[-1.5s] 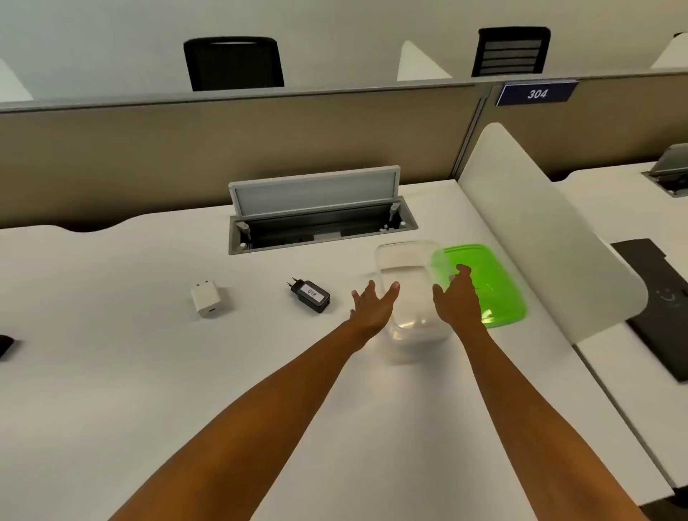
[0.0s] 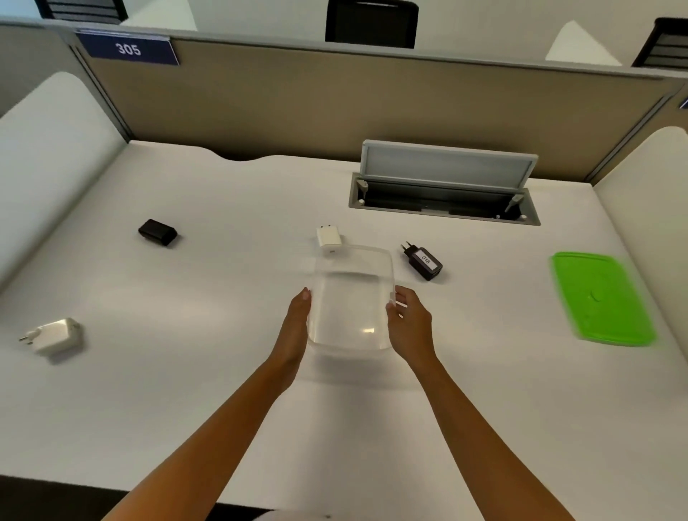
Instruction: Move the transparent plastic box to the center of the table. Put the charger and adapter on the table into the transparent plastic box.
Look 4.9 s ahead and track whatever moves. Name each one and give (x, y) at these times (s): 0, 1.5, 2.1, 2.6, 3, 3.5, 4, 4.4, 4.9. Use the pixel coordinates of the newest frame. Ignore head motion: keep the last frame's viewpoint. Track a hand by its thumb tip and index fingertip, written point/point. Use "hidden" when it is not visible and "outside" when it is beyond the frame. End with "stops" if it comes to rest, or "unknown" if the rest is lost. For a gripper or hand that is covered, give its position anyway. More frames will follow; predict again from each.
black charger labeled 018: (424, 261) (375, 259) (334, 335) (339, 341) stops
square white charger: (329, 237) (329, 237) (329, 237) (329, 237) (329, 237) (327, 237) (334, 231) (340, 307) (343, 318)
left hand: (307, 292)/(313, 288) (298, 293)/(305, 288) (301, 293)/(306, 284) (284, 293)/(284, 288) (256, 310)/(245, 292) stops
right hand: (392, 304)/(395, 289) (376, 273)/(378, 249) (342, 344)/(336, 326) (341, 323)/(334, 308) (334, 226)/(344, 217) (313, 241)/(333, 233) (322, 244)/(330, 221) (336, 319)/(330, 294) (348, 313)/(336, 301)

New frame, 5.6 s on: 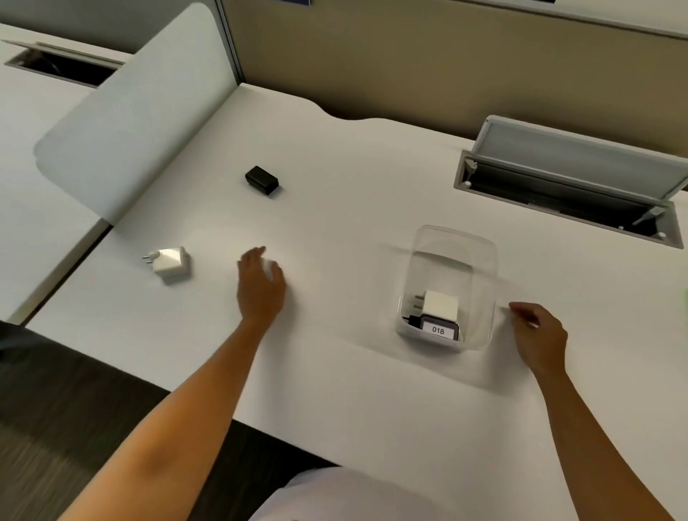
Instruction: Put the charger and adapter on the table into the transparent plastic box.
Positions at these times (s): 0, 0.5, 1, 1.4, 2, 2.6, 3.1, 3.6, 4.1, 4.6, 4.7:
white power adapter with plug head: (169, 261) (169, 261) (272, 262) (383, 256) (450, 279) (444, 280) stops
small plain black charger: (261, 180) (261, 180) (261, 180) (261, 180) (261, 180) (261, 180) (260, 176) (279, 200) (382, 220) (458, 257) (455, 258)
left hand: (266, 264)/(256, 248) (186, 275)/(177, 246) (288, 276)/(275, 253) (397, 272)/(386, 239) (455, 289)/(455, 263) (387, 206)/(389, 197) (267, 204)/(274, 172) (294, 221)/(294, 215) (381, 231)/(379, 213) (451, 263)/(467, 242) (439, 265)/(460, 244)
right hand: (517, 314)/(513, 306) (516, 323)/(508, 315) (515, 326)/(508, 317) (525, 318)/(527, 307) (528, 313)/(533, 304) (539, 298)/(536, 277) (537, 296)/(535, 276) stops

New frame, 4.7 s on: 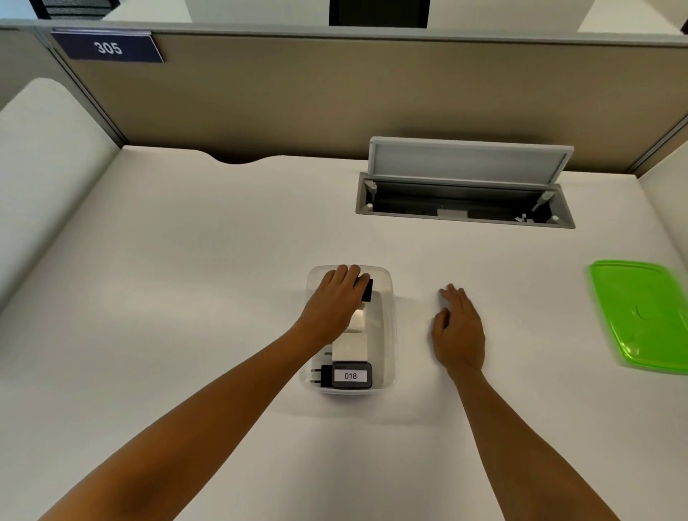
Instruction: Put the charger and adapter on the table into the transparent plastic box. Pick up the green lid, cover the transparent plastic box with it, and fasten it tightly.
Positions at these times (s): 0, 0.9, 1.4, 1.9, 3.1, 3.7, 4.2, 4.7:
green plastic lid: (642, 315) (642, 315) (642, 315) (642, 315) (468, 264) (374, 305) (350, 314) (350, 315)
small plain black charger: (363, 289) (356, 294) (347, 292) stops
left hand: (343, 303)/(359, 277) (346, 304)/(362, 288) (423, 314)/(439, 302) (433, 316)/(448, 306) (334, 320)/(336, 300) (299, 331)/(299, 317) (305, 346)/(299, 328) (307, 379)/(307, 367)
right hand: (444, 312)/(446, 291) (446, 313)/(445, 296) (505, 347)/(507, 325) (581, 337)/(594, 315) (528, 276)/(534, 261) (418, 312)/(417, 299) (381, 328)/(392, 309) (377, 333)/(392, 313)

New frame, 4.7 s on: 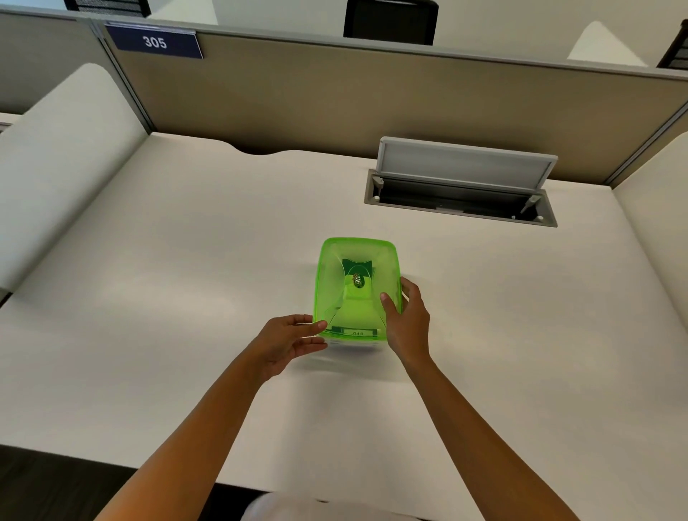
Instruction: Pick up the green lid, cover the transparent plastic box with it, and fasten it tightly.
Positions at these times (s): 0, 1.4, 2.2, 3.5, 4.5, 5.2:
transparent plastic box: (357, 299) (359, 299) (362, 292) (369, 311) stops
green plastic lid: (358, 288) (359, 288) (361, 283) (369, 304) stops
left hand: (323, 329)/(321, 324) (326, 329)/(324, 336) (340, 330)/(331, 338) (315, 268)/(308, 302) (331, 254)/(327, 262) (360, 294)/(353, 263)
right hand: (385, 294)/(398, 280) (376, 304)/(398, 285) (396, 316)/(394, 317) (417, 268)/(412, 282) (419, 263)/(424, 270) (368, 297)/(372, 268)

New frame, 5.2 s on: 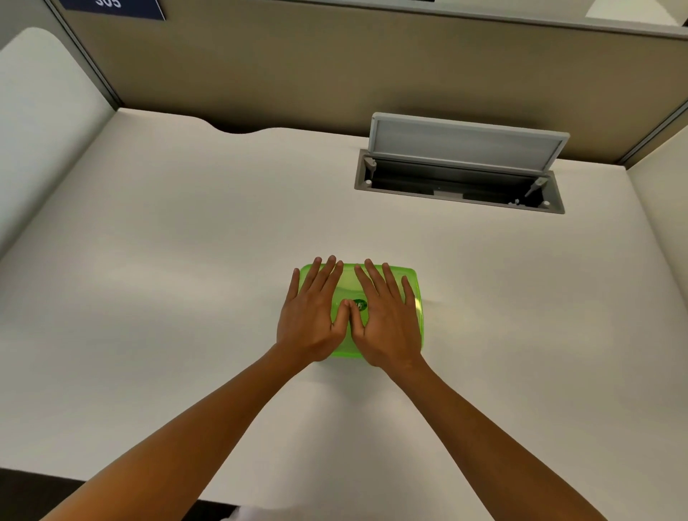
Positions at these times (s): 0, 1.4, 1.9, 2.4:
transparent plastic box: (359, 316) (353, 310) (330, 224) (339, 200)
green plastic lid: (359, 309) (352, 303) (330, 216) (338, 193)
left hand: (345, 299)/(338, 262) (293, 288)/(298, 278) (275, 204)/(285, 200) (288, 178)/(302, 181)
right hand: (354, 302)/(360, 268) (407, 290)/(410, 271) (387, 213)/(390, 200) (393, 191)/(397, 181)

